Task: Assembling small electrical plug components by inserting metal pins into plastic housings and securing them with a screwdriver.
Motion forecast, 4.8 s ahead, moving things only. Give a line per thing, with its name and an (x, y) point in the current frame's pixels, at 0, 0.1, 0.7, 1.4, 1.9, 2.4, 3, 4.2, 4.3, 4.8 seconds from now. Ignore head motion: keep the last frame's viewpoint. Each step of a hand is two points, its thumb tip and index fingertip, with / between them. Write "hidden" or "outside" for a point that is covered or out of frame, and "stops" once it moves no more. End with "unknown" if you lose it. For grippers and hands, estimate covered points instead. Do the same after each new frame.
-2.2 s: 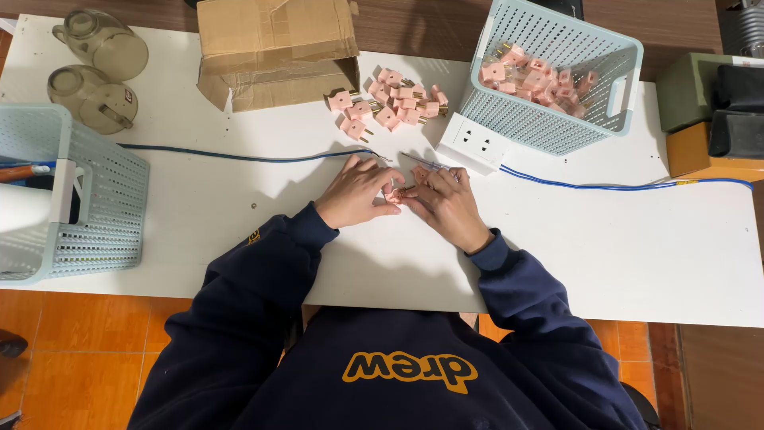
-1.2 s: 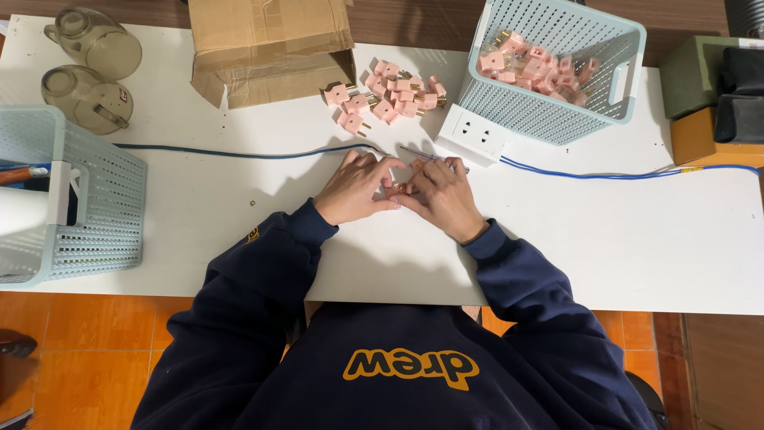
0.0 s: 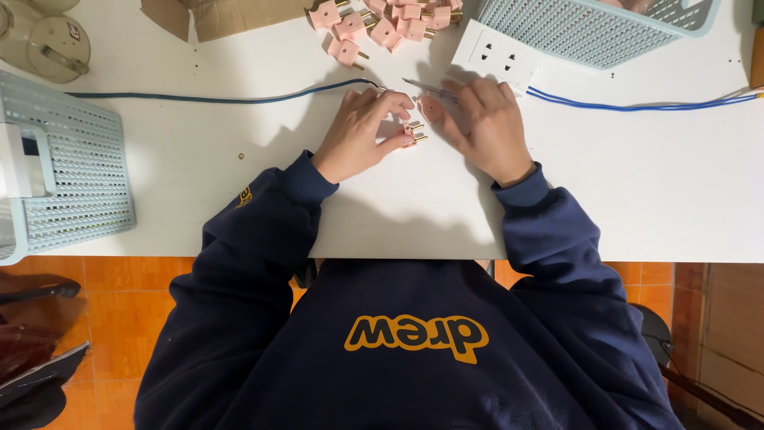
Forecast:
pink plug body with metal pins: (409, 134) (410, 132) (409, 132) (405, 132) (405, 132) (403, 127) (401, 130) (394, 104) (391, 100) (384, 87)
clear-handled screwdriver: (439, 92) (443, 92) (455, 82) (443, 116) (443, 116) (427, 122) (421, 131) (439, 83) stops
left hand: (411, 137)/(408, 111) (413, 143)/(409, 115) (410, 142)/(410, 117) (411, 143)/(414, 110) (412, 143)/(415, 110) (416, 141)/(408, 115) (415, 142)/(405, 124) (405, 122)/(397, 90) (402, 119)/(392, 85) (394, 104)/(380, 78)
right hand: (430, 108)/(446, 86) (451, 105)/(454, 80) (458, 97)/(465, 89) (451, 118)/(451, 87) (445, 120)/(444, 93) (418, 133)/(421, 104) (420, 134)/(421, 109) (452, 100)/(448, 95) (452, 98)/(448, 94) (426, 111)/(427, 105)

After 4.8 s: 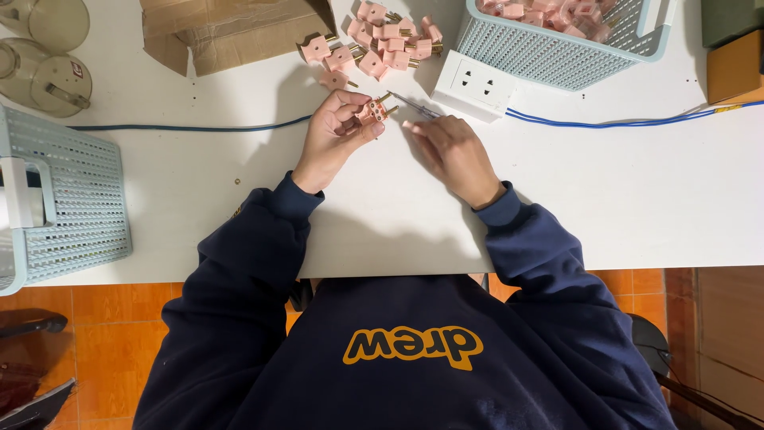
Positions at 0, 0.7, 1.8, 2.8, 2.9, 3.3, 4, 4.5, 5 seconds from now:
pink plug body with metal pins: (372, 112) (394, 144) (400, 139) (359, 91) (361, 91) (371, 102) (389, 117) (354, 89) (368, 95)
pink plug cover: (412, 130) (412, 134) (404, 137) (358, 89) (360, 88) (371, 101) (388, 116) (354, 88) (368, 94)
left hand: (382, 128)/(368, 105) (402, 157)/(407, 127) (386, 135)/(400, 120) (352, 96)/(352, 70) (353, 96)/(354, 71) (367, 106)/(373, 80) (383, 124)/(382, 96) (355, 99)/(350, 86) (363, 104)/(370, 93)
right hand: (412, 133)/(413, 127) (409, 144)/(412, 116) (397, 152)/(401, 124) (382, 140)/(375, 134) (377, 139)/(377, 137) (388, 136)/(383, 127) (404, 116)/(400, 102) (394, 127)/(390, 120) (382, 130)/(384, 127)

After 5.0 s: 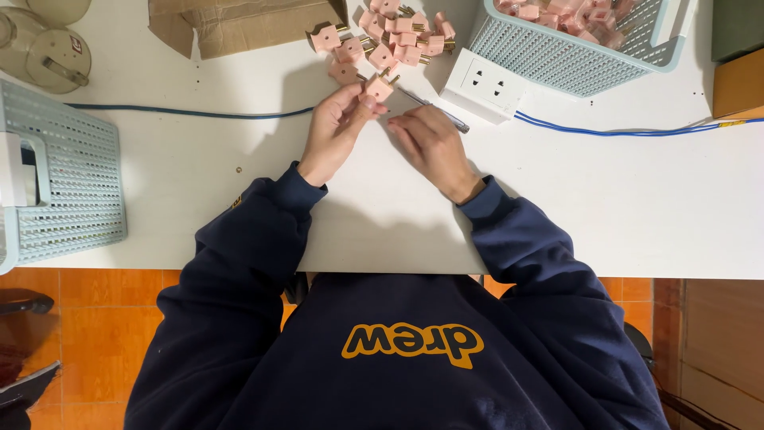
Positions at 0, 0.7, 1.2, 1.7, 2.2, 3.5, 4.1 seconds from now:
pink plug body with metal pins: (378, 90) (396, 113) (399, 111) (401, 115) (359, 74) (385, 92) (394, 117)
pink plug cover: (378, 88) (396, 113) (399, 111) (401, 115) (359, 74) (385, 92) (394, 117)
clear-handled screwdriver: (432, 109) hidden hidden hidden (429, 106) (421, 124) (417, 132)
left hand: (373, 99)/(380, 88) (396, 127)/(398, 112) (398, 128)/(402, 113) (399, 130)/(398, 113) (358, 88)/(359, 77) (376, 106)/(376, 89) (387, 134)/(385, 130)
right hand: (390, 127)/(392, 124) (403, 123)/(405, 117) (407, 122)/(409, 117) (405, 122)/(423, 109) (434, 118)/(441, 112) (421, 128)/(428, 127) (409, 139)/(413, 128)

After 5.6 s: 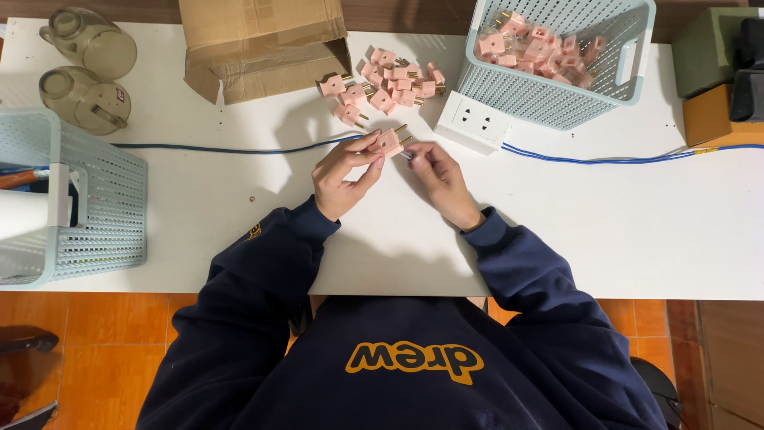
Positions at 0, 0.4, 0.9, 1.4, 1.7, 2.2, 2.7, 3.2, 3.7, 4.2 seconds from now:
pink plug body with metal pins: (388, 143) (388, 143) (385, 141) (381, 135) (374, 126) stops
pink plug cover: (388, 143) (388, 143) (385, 141) (381, 135) (374, 126) stops
left hand: (380, 158)/(378, 156) (379, 157)/(377, 155) (379, 154)/(378, 147) (376, 149)/(374, 144) (366, 138)/(359, 117) (361, 127)/(369, 122) (366, 130)/(372, 128) (368, 129)/(373, 134) (371, 132)/(375, 128) (371, 135)/(369, 122)
right hand: (414, 156)/(405, 152) (417, 153)/(404, 168) (419, 154)/(406, 158) (406, 164)/(404, 157) (409, 160)/(404, 159) (411, 159)/(416, 149) stops

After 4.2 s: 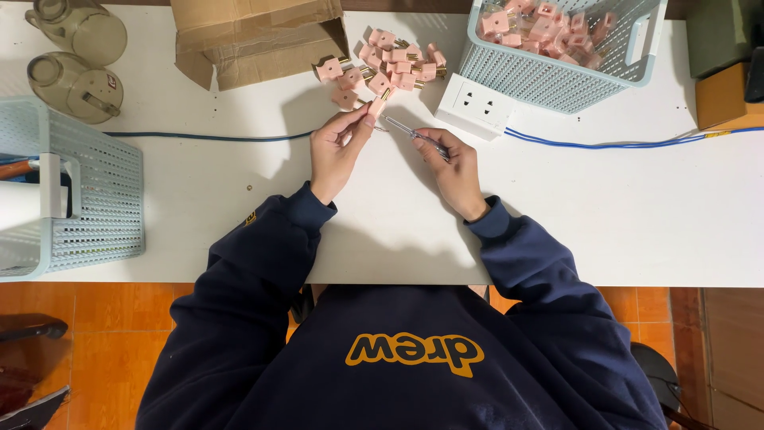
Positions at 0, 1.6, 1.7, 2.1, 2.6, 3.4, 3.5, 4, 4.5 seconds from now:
clear-handled screwdriver: (418, 137) hidden hidden (436, 140) (433, 139) (428, 137) (427, 139) (417, 138) (415, 137)
dark blue cable with stripped end: (243, 139) (243, 139) (243, 139) (243, 139) (243, 139) (270, 155) (272, 157) (265, 150) (264, 150)
left hand: (371, 120)/(369, 106) (299, 83)/(278, 57) (302, 89)/(279, 59) (310, 102)/(290, 68) (295, 96)/(277, 67) (390, 140)/(383, 145) (397, 142)/(390, 145) (393, 146)/(383, 154) (389, 145)/(382, 153)

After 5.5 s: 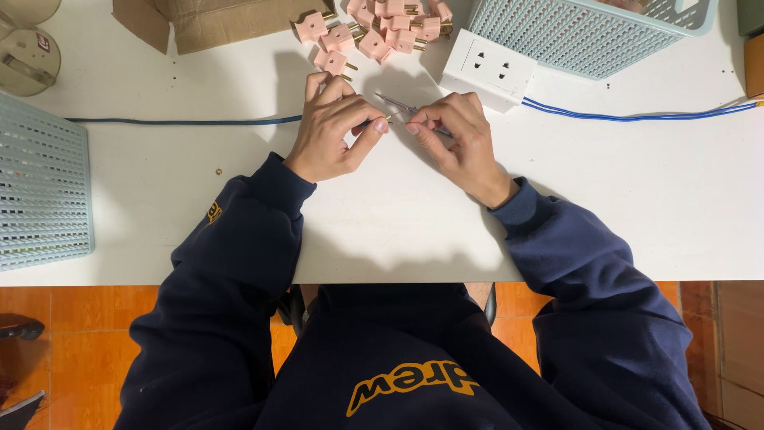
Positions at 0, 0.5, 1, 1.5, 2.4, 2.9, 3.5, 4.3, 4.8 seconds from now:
clear-handled screwdriver: (413, 112) (418, 114) (415, 112) (416, 110) (415, 111) (417, 113) (413, 113) (425, 96) (475, 80)
dark blue cable with stripped end: (229, 122) (228, 122) (228, 123) (225, 120) (217, 125) (220, 124) (222, 119) (206, 105) (206, 105)
pink two-pin plug: (331, 61) (331, 61) (331, 61) (331, 61) (331, 61) (331, 61) (331, 61) (327, 63) (369, 91)
left hand: (382, 117)/(376, 132) (382, 123)/(377, 136) (385, 128)/(381, 139) (384, 127)/(380, 136) (385, 132)/(381, 140) (383, 128)/(377, 136) (376, 125)/(365, 134) (325, 75)/(330, 53) (371, 106)/(365, 81)
right hand: (411, 125)/(415, 126) (418, 122)/(418, 110) (414, 129)/(411, 125) (410, 124)/(414, 125) (405, 129)/(411, 126) (414, 120)/(418, 117) (399, 130)/(405, 126) (446, 115)/(454, 108) (490, 79)/(496, 74)

